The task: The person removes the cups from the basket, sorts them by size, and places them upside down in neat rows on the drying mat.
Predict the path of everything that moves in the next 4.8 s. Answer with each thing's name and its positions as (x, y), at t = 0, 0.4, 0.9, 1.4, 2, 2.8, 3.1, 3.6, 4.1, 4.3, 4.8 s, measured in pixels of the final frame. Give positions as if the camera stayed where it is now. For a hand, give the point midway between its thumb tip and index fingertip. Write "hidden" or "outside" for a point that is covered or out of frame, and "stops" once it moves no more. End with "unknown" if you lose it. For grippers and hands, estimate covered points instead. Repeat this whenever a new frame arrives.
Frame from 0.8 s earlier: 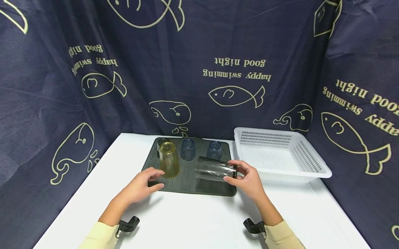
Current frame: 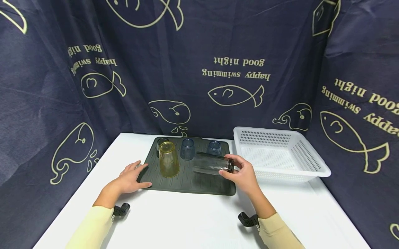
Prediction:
tall smoky gray glass: (213, 165) (210, 163) (209, 160) (208, 160) (206, 160) stops
right hand: (223, 165) (218, 163) (216, 156) (212, 150) (205, 149) stops

